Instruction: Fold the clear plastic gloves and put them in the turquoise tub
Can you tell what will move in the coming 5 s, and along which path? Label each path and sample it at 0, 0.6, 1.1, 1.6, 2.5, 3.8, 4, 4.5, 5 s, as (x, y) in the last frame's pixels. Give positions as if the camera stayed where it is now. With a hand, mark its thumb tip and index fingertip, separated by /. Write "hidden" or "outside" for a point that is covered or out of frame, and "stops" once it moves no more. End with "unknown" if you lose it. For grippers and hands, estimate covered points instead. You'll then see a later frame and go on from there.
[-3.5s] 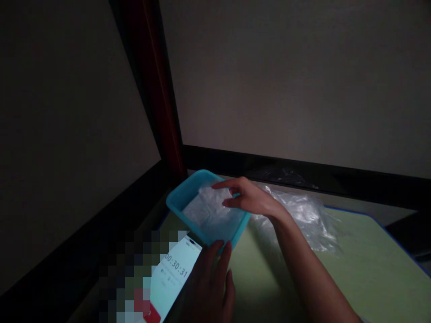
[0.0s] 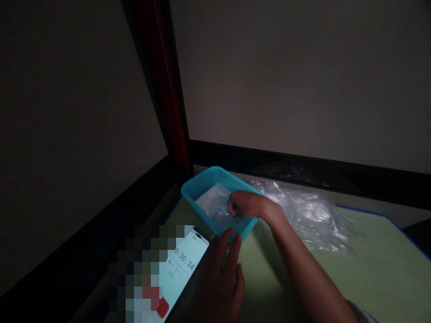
clear plastic glove: hidden hidden hidden hidden hidden (282, 211) (285, 226) outside outside
right hand: (239, 214)/(234, 219) (237, 209)/(231, 214) (233, 191)/(226, 193) (225, 201)/(220, 202) (257, 259)/(244, 250) (287, 240)/(280, 219) (295, 258)/(287, 230) unknown

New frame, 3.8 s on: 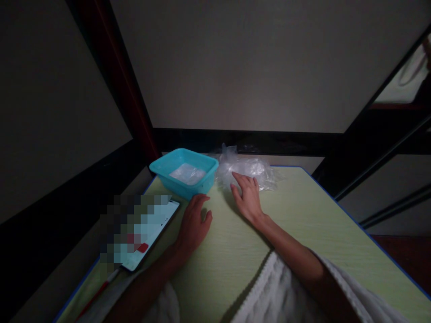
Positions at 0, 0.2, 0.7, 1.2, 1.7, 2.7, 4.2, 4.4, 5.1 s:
clear plastic glove: (229, 168) (229, 174) (232, 239) (252, 229) (246, 249) (258, 265) (228, 227) (230, 225) (241, 239)
left hand: (207, 211)/(212, 201) (210, 214)/(214, 204) (211, 205)/(213, 202) (215, 207)/(217, 202) (212, 219)/(213, 212) (228, 228)/(224, 212) (203, 205)/(190, 192) (204, 206)/(192, 193) (215, 219)/(200, 196)
right hand: (233, 185)/(229, 174) (235, 191)/(231, 178) (258, 230)/(241, 212) (271, 221)/(263, 210) (273, 233)/(255, 224) (272, 242)/(259, 228) (266, 232)/(255, 201) (265, 232)/(257, 209) (284, 212)/(275, 209)

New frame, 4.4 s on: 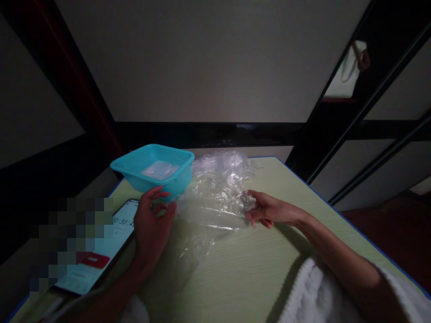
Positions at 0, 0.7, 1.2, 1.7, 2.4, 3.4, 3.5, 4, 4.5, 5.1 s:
clear plastic glove: (209, 218) (217, 228) (213, 245) (217, 244) (221, 256) (223, 262) (223, 261) (226, 261) stops
left hand: (178, 201)/(163, 189) (188, 212)/(170, 189) (185, 215)/(189, 203) (219, 275)/(229, 240) (231, 300)/(240, 265) (201, 230)/(207, 214) (202, 232)/(208, 214) (203, 234)/(207, 213) (204, 235)/(208, 209) (204, 235)/(206, 207)
right hand: (244, 219)/(236, 199) (257, 192)/(250, 191) (255, 247)/(237, 233) (241, 203)/(234, 205) (224, 223)/(215, 227) (223, 224)/(217, 209) (225, 222)/(218, 206) (225, 215)/(220, 200) (227, 214)/(220, 199) (221, 218)/(221, 196)

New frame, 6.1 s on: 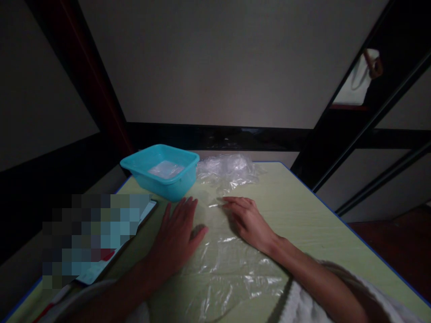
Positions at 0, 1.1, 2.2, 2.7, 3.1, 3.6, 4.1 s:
clear plastic glove: (224, 257) (226, 260) (241, 232) (222, 246) (217, 250) (216, 251) (216, 254)
left hand: (202, 226)/(200, 204) (212, 251)/(222, 233) (213, 253)/(216, 258) (200, 228)/(194, 229) (193, 215)/(190, 212) (196, 217)/(200, 205) (207, 237)/(211, 213)
right hand: (236, 217)/(219, 210) (251, 273)/(239, 248) (271, 212)/(266, 209) (247, 213)/(246, 201) (254, 215)/(247, 201) (239, 223)/(232, 203) (230, 245)/(224, 210)

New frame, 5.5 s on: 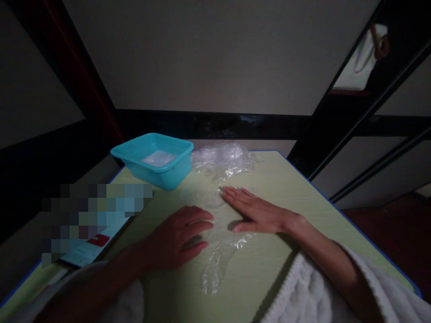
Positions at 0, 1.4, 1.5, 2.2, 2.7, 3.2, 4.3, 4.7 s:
clear plastic glove: (219, 233) (217, 225) (217, 224) (215, 218) (215, 217) (218, 219) (223, 220) (221, 225)
left hand: (204, 240)/(211, 231) (202, 222)/(208, 221) (199, 219)/(207, 213) (222, 289)/(234, 239) (221, 286)/(232, 237) (218, 262)/(225, 234) (205, 228)/(211, 221) (197, 217)/(201, 211)
right hand: (231, 234)/(221, 195) (230, 233)/(218, 200) (230, 227)/(219, 199) (235, 217)/(224, 195) (235, 214)/(223, 195) (231, 222)/(218, 204) (239, 207)/(230, 196) (240, 210)/(232, 200)

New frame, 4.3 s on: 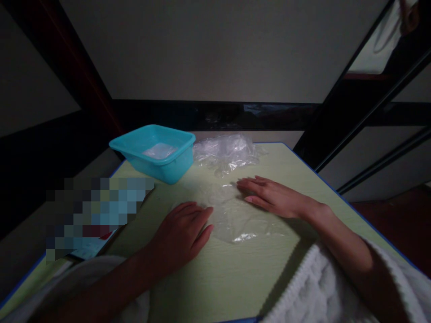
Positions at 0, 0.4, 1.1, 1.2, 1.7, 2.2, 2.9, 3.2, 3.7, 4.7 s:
clear plastic glove: (228, 214) (226, 218) (226, 226) (226, 226) (231, 239) (230, 247) (231, 247) (232, 245) (230, 244) (230, 242)
left hand: (210, 222)/(215, 214) (201, 211)/(205, 204) (201, 211)/(205, 201) (206, 218)/(211, 208) (224, 283)/(238, 264) (210, 231)/(220, 230) (210, 232)/(222, 221) (201, 217)/(215, 204) (205, 218)/(215, 213) (190, 248)/(216, 216)
right hand: (244, 200)/(234, 189) (246, 203)/(236, 193) (245, 210)/(234, 205) (245, 208)/(235, 205) (247, 203)/(240, 200) (240, 210)/(226, 205) (239, 213)/(225, 211) (251, 221)/(247, 226) (286, 305)/(278, 294) (290, 277)/(291, 287)

